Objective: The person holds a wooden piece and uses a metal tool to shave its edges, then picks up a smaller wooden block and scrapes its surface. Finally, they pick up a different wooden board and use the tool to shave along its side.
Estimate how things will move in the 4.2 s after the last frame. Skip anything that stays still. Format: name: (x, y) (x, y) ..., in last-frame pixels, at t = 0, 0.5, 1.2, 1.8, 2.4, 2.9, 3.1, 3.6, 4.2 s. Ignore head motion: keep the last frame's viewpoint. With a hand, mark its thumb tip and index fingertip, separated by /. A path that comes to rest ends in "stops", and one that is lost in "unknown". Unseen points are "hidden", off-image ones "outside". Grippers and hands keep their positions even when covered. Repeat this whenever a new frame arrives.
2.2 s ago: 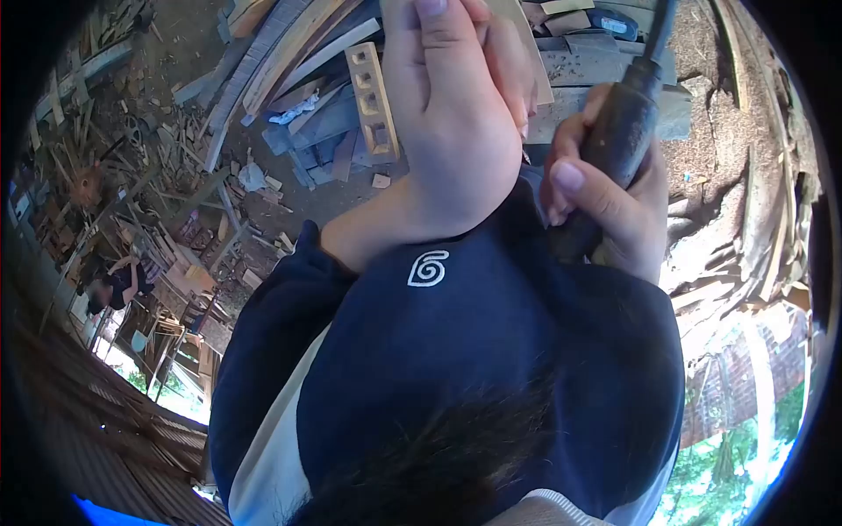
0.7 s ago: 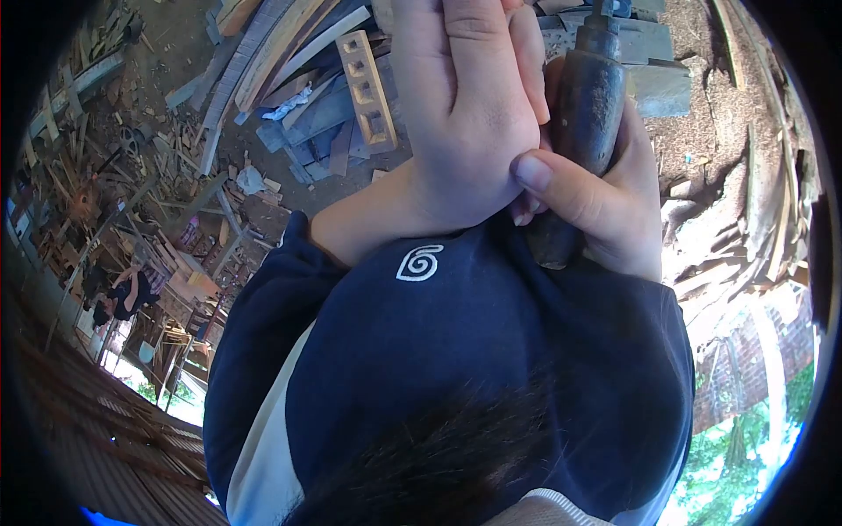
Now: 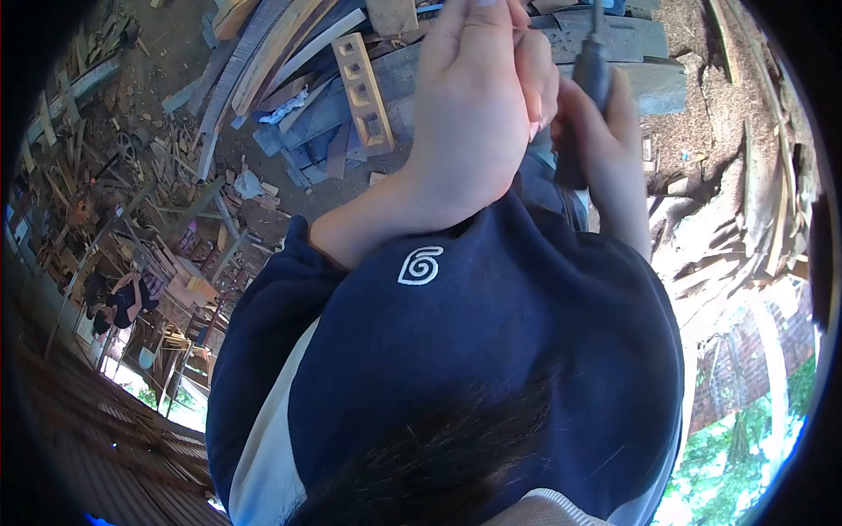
metal file with dark handle: (592, 63) (506, 40) (441, 50) stops
left hand: outside/(531, 23) (573, 70)/(594, 107) (562, 86)/(566, 116) (562, 90)/(566, 111) (616, 83)/(626, 117) (564, 78)/(560, 92) (536, 86)/(529, 98) (524, 52)/(525, 68) (552, 39)/(569, 65)
right hand: (552, 81)/(566, 80) (530, 47)/(537, 39) (576, 186)/(578, 162) (582, 186)/(596, 177) (615, 182)/(638, 173) (581, 174)/(592, 165) (555, 156)/(556, 138) (538, 134)/(542, 114) (578, 131)/(584, 121)

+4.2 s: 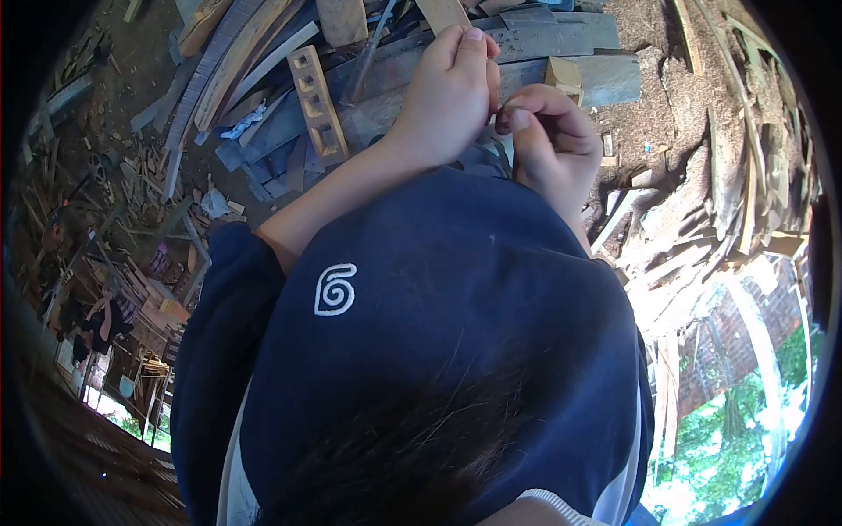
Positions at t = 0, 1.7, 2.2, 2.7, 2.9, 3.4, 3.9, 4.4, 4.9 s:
metal file with dark handle: (371, 50) (371, 50) (371, 50) (371, 50) (371, 50) (371, 50) (375, 37) (427, 71) (524, 64)
right hand: (505, 113)/(510, 103) (491, 265)/(481, 188) (480, 252)/(477, 196) (476, 264)/(473, 183) (468, 267)/(473, 168) (519, 140)/(540, 100) (523, 139)/(532, 123) (494, 116)/(501, 102) (513, 106)/(511, 86)

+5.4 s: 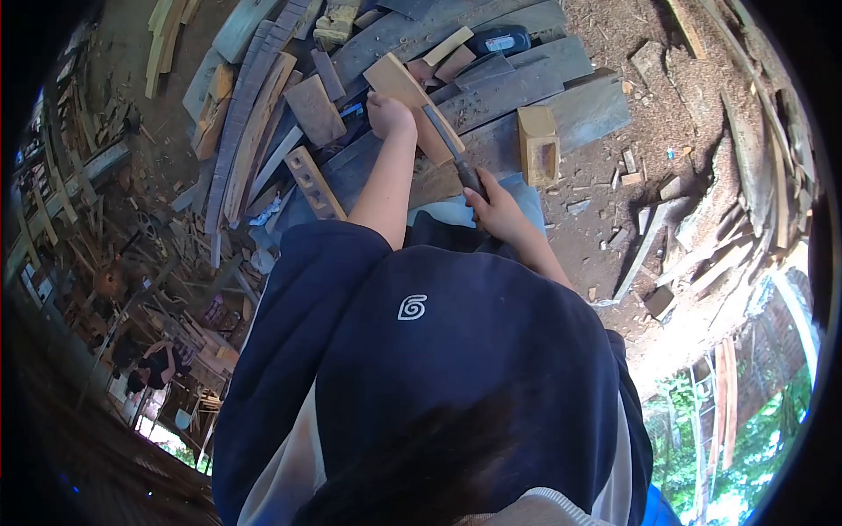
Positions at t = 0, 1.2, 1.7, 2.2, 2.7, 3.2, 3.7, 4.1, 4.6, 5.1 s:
metal file with dark handle: (458, 158) (481, 163) (484, 171) (480, 161) (493, 176) (494, 178) (481, 161) (493, 177) (488, 173) (482, 169)
light wooden board: (418, 105) (425, 118) (430, 129) stops
right hand: (465, 193)/(473, 174) (489, 200)/(499, 191) (492, 207)/(502, 196) (483, 196)/(493, 188) (498, 214)/(509, 200) (498, 217)/(510, 204) (481, 197)/(494, 189) (504, 217)/(514, 201) (496, 214)/(509, 198) (486, 201)/(498, 190)

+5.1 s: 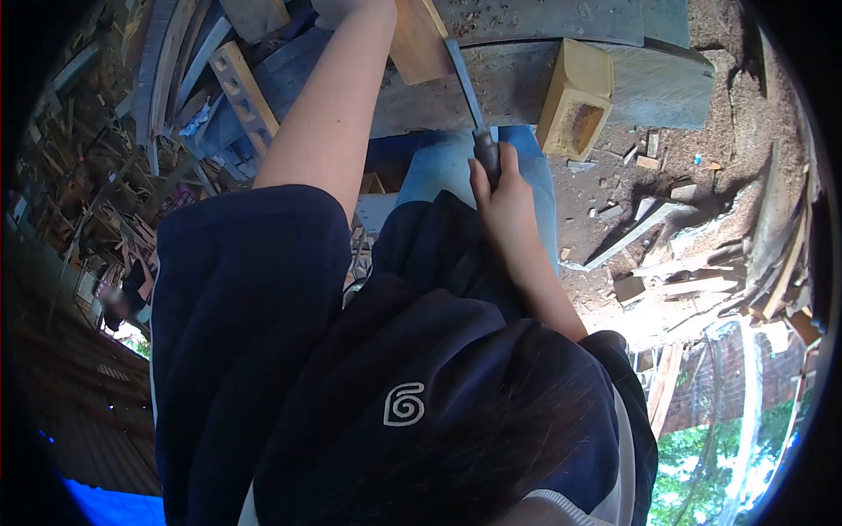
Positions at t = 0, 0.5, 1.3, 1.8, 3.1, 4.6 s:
metal file with dark handle: (479, 125) (484, 127) (481, 113) (481, 112) (448, 64) (469, 101)
right hand: (473, 157)/(496, 143) (478, 168)/(503, 154) (473, 154)/(500, 145) (474, 152)/(503, 143) (443, 111)/(457, 121) (459, 142)/(489, 141)

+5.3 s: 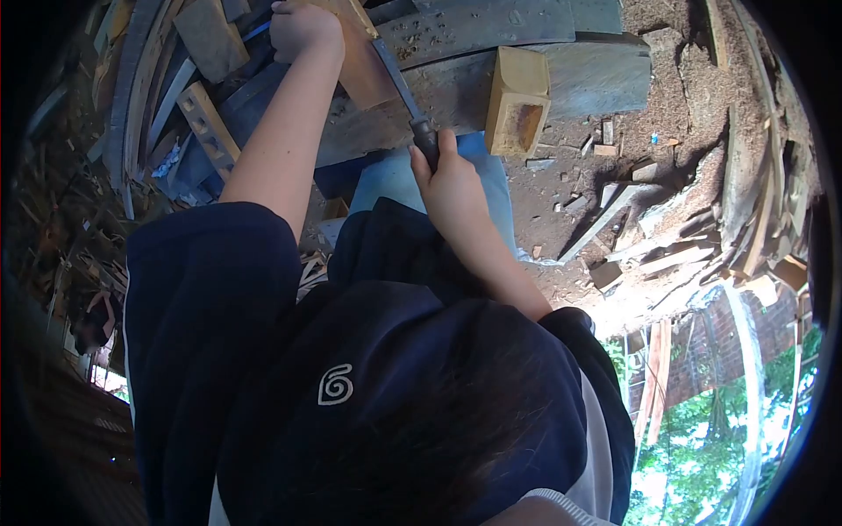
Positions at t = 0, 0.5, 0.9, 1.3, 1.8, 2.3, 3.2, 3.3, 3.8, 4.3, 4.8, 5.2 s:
metal file with dark handle: (414, 116) (416, 107) (405, 99) (411, 96) (404, 52) (392, 74) (401, 66) (401, 66) (388, 59) (377, 77) (524, 91) (609, 187)
light wooden board: (358, 45) (356, 45) (346, 37) (344, 35) (337, 31) (335, 26) (339, 20) (341, 19) (337, 14) (336, 18) (340, 24) (343, 35)
small dark wooden strip: (236, 8) (236, 8) (236, 8) (236, 8) (236, 8) (236, 8) (236, 8) (236, 8) (236, 8) (236, 8) (236, 8) outside
left hand: (277, 5)/(301, 16) (276, 5)/(300, 20) (274, 3)/(298, 19) (277, 3)/(309, 21) (276, 2)/(307, 20) (277, 4)/(303, 17) (274, 5)/(304, 15) (272, 6)/(303, 16) (276, 7)/(300, 11) (279, 8)/(301, 12) (281, 6)/(299, 17) (270, 0)/outside
right hand: (414, 152)/(438, 150) (413, 145)/(436, 144) (402, 138)/(429, 135) (405, 131)/(432, 128) (392, 91)/(410, 113) (396, 110)/(424, 110) (400, 94)/(421, 109) (401, 93)/(421, 107) (385, 84)/(389, 102) (389, 97)/(390, 122) (512, 121)/(498, 124) (600, 207)/(576, 207)

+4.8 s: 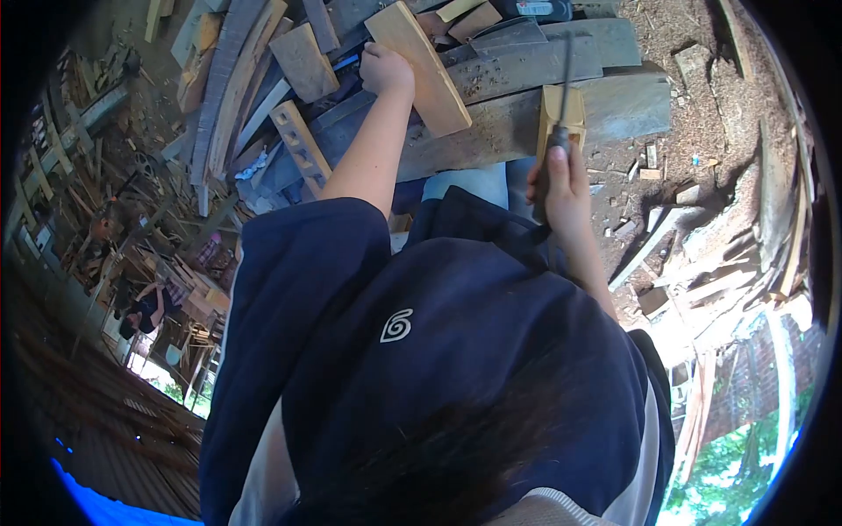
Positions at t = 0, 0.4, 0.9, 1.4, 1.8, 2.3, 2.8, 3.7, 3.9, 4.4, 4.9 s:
metal file with dark handle: (560, 124) (631, 198) (631, 221) (650, 225) (631, 205) (567, 160) (645, 235) (496, 158) (491, 152) (469, 148) (466, 142)
left hand: (366, 44)/(379, 54) (358, 40)/(337, 32) (376, 26)/(355, 11) (345, 68)/(329, 63) (427, 91)/(427, 80) (443, 115)/(425, 99) (404, 71)/(390, 56) (373, 67)/(382, 76) (372, 69)/(384, 77) (375, 66)/(380, 69) (377, 66)/(383, 68)
right hand: (552, 147)/(543, 150) (624, 214)/(606, 216) (625, 233)/(608, 232) (641, 239)/(624, 238) (577, 232)/(599, 215) (517, 208)/(538, 178) (607, 242)/(619, 237) (501, 179)/(509, 183) (495, 172)/(504, 175) (477, 163)/(484, 178) (474, 156)/(479, 174)

